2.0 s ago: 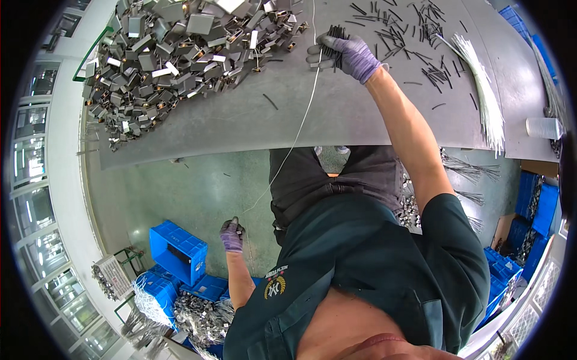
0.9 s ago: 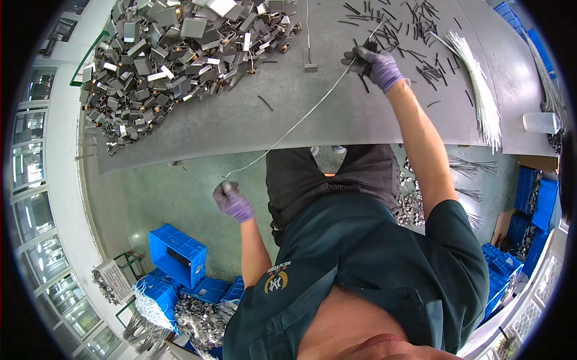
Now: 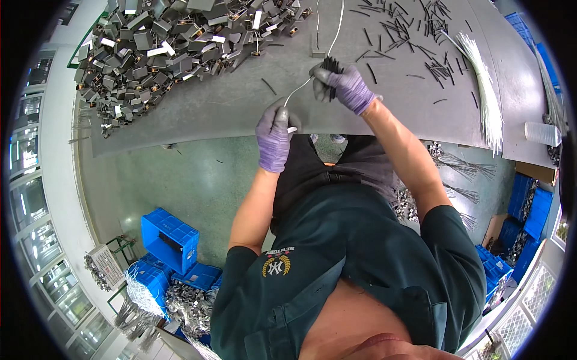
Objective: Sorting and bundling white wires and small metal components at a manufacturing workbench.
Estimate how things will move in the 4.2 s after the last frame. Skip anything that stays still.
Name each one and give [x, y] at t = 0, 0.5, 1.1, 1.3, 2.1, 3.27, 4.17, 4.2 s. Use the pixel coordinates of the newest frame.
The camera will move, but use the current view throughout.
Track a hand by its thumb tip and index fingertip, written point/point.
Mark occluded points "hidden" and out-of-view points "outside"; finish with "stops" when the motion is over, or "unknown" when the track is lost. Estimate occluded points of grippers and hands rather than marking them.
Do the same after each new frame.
bunch of short black sleeves: [331, 74] [329, 63] [343, 31] [356, 21] [282, 39] [346, 10] [312, 57] [309, 58]
white wire with metal block: [313, 76] [325, 47] [357, 6] outside [358, 13] stops
white wire with metal block: hidden hidden hidden outside [264, 97] [272, 116] [314, 41] [314, 41]
left hand: [282, 110]/[284, 107] [283, 72]/[304, 77] [329, 18]/[320, 32] outside [249, 180]/[260, 185] [221, 208]/[226, 215] [253, 84]/[280, 100] [257, 79]/[282, 95]
right hand: [317, 72]/[313, 77] [316, 56]/[320, 65] [333, 29]/[336, 41] [346, 19]/[342, 25] [275, 32]/[269, 33] outside/[330, 2] [298, 57]/[301, 63] [297, 60]/[300, 66]

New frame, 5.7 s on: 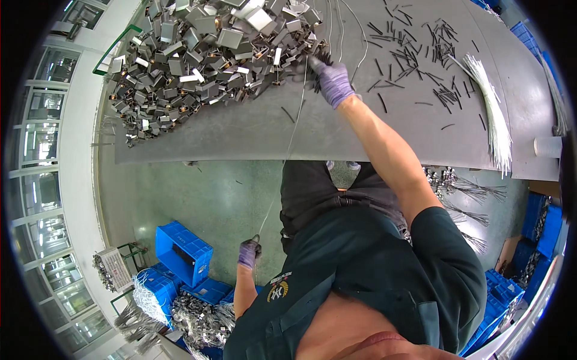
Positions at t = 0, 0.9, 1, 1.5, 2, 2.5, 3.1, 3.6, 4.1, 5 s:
bunch of short black sleeves: [321, 67] [352, 47] [339, 67] [351, 62] [357, 65] [301, 81] [325, 60] [344, 49] [359, 53] [332, 103]
white wire with metal block: [290, 148] [313, 114] [322, 91] [353, 28] stops
white wire with metal block: hidden hidden hidden hidden [301, 55] [284, 133] [286, 145] [301, 145] [342, 143] [335, 85]
left hand: [258, 236]/[255, 246] [258, 175]/[265, 185] [264, 146]/[278, 152] [304, 53]/[313, 58] [302, 62]/[306, 64] [268, 222]/[268, 235] [241, 238]/[241, 249] [242, 231]/[242, 243] [255, 214]/[254, 229] [296, 149]/[295, 159]
right hand: [310, 58]/[304, 60] [344, 38]/[337, 39] [330, 60]/[327, 64] [342, 59]/[345, 67] [347, 57]/[343, 65] [290, 72]/[285, 73] [317, 48]/[311, 51] [337, 40]/[330, 43] [351, 44]/[344, 47] [322, 102]/[323, 107]

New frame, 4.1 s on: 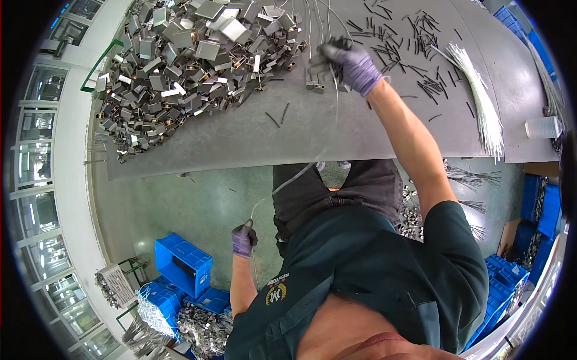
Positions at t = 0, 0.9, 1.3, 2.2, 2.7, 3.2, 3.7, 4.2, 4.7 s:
bunch of short black sleeves: [336, 52] [314, 105] [315, 87] [316, 78] [317, 85] [292, 105] [314, 79] [353, 55] [365, 62]
white wire with metal block: [326, 144] [314, 88] [326, 46] [369, 32] stops
white wire with metal block: hidden hidden hidden [291, 60] [297, 81] [276, 158] [278, 161] [290, 150] [304, 140]
left hand: [248, 222]/[249, 236] [282, 154]/[283, 164] [304, 77]/[307, 88] [293, 75]/[294, 83] [308, 113]/[307, 112] [259, 257]/[257, 263] [240, 252]/[240, 259] [242, 237]/[239, 245] [246, 232]/[243, 241]
right hand: [327, 44]/[321, 48] [304, 105]/[305, 110] [307, 87]/[311, 97] [306, 68]/[307, 74] [305, 79]/[306, 76] [282, 97]/[278, 99] [303, 70]/[298, 72] [343, 45]/[335, 46] [357, 47]/[348, 49]

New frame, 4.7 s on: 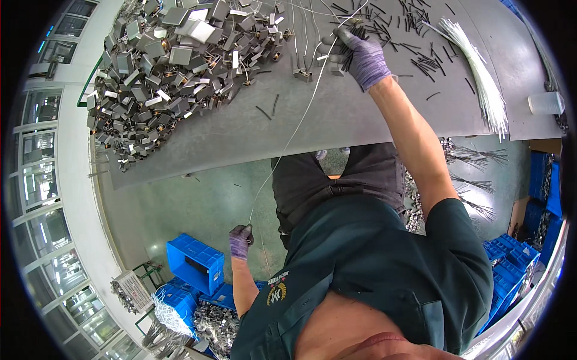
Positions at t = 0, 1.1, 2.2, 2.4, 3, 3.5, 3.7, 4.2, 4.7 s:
bunch of short black sleeves: [352, 43] [317, 88] [357, 42] [332, 49] [292, 55] [312, 29] [313, 32] [337, 42] [332, 46]
white wire with metal block: [296, 130] [327, 46] outside outside outside outside outside hidden hidden
white wire with metal block: hidden hidden [283, 27] [261, 66] [276, 126] [279, 122] [286, 121] [306, 106] [293, 92]
left hand: [251, 226]/[249, 235] [301, 72]/[307, 79] [283, 30]/[289, 28] [271, 96]/[274, 89] [258, 222]/[260, 218] [242, 219]/[244, 214] [237, 216]/[238, 212] [262, 185]/[267, 180] [275, 162]/[280, 139]
right hand: [342, 29]/[333, 32] [306, 91]/[309, 96] [351, 37]/[351, 44] [325, 36]/[320, 50] [279, 49]/[278, 54] [304, 19]/[299, 25] [303, 26]/[301, 32] [321, 37]/[317, 40] [320, 37]/[318, 45]

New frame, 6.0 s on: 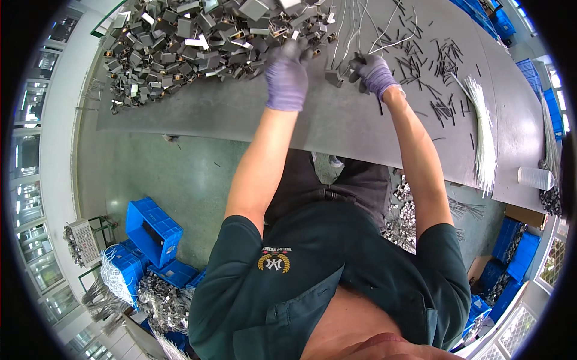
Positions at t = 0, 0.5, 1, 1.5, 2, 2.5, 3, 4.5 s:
bunch of short black sleeves: [360, 65] [341, 68] [309, 78] [279, 107] [325, 83] [368, 57] [377, 57] [326, 92]
white wire with metal block: [293, 43] [276, 62] [259, 71] [265, 138] [276, 158] [300, 134] [312, 135] [331, 75]
left hand: [288, 43]/[294, 40] [284, 75]/[290, 71] [258, 97]/[267, 107] [239, 242]/[236, 252] [217, 231]/[215, 243] [227, 207]/[223, 220] [223, 205]/[219, 218] [277, 98]/[292, 103]
right hand: [348, 63]/[349, 67] [330, 59]/[324, 70] [294, 71]/[290, 78] [268, 96]/[259, 101] [319, 68]/[308, 71] [360, 44]/[351, 46] [371, 42]/[360, 44] [311, 91]/[313, 97]

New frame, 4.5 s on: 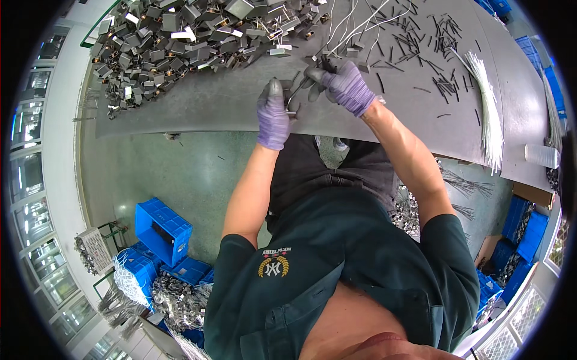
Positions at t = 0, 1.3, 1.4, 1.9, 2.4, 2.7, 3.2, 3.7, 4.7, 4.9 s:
bunch of short black sleeves: [325, 72] [292, 78] [286, 78] [312, 68] [329, 62] [333, 63] [328, 74] [362, 40] [356, 59] [348, 74]
white wire with metal block: hidden [270, 110] [269, 127] [271, 131] [288, 124] [301, 94] [334, 49] [351, 45] hidden hidden
left hand: [274, 83]/[290, 87] [250, 192]/[251, 204] [251, 214]/[249, 225] [233, 226]/[230, 236] [235, 200]/[235, 208] [254, 155]/[257, 152] [302, 62]/[310, 70] [363, 59]/[355, 43] [355, 75]/[335, 38] [347, 91]/[344, 45]
right hand: [309, 72]/[312, 79] [277, 71]/[272, 75] [274, 70]/[266, 73] [300, 53]/[292, 57] [316, 57]/[317, 62] [318, 62]/[319, 65] [316, 72]/[324, 83] [361, 23]/[351, 28] [353, 43]/[344, 50] [345, 51]/[336, 54]

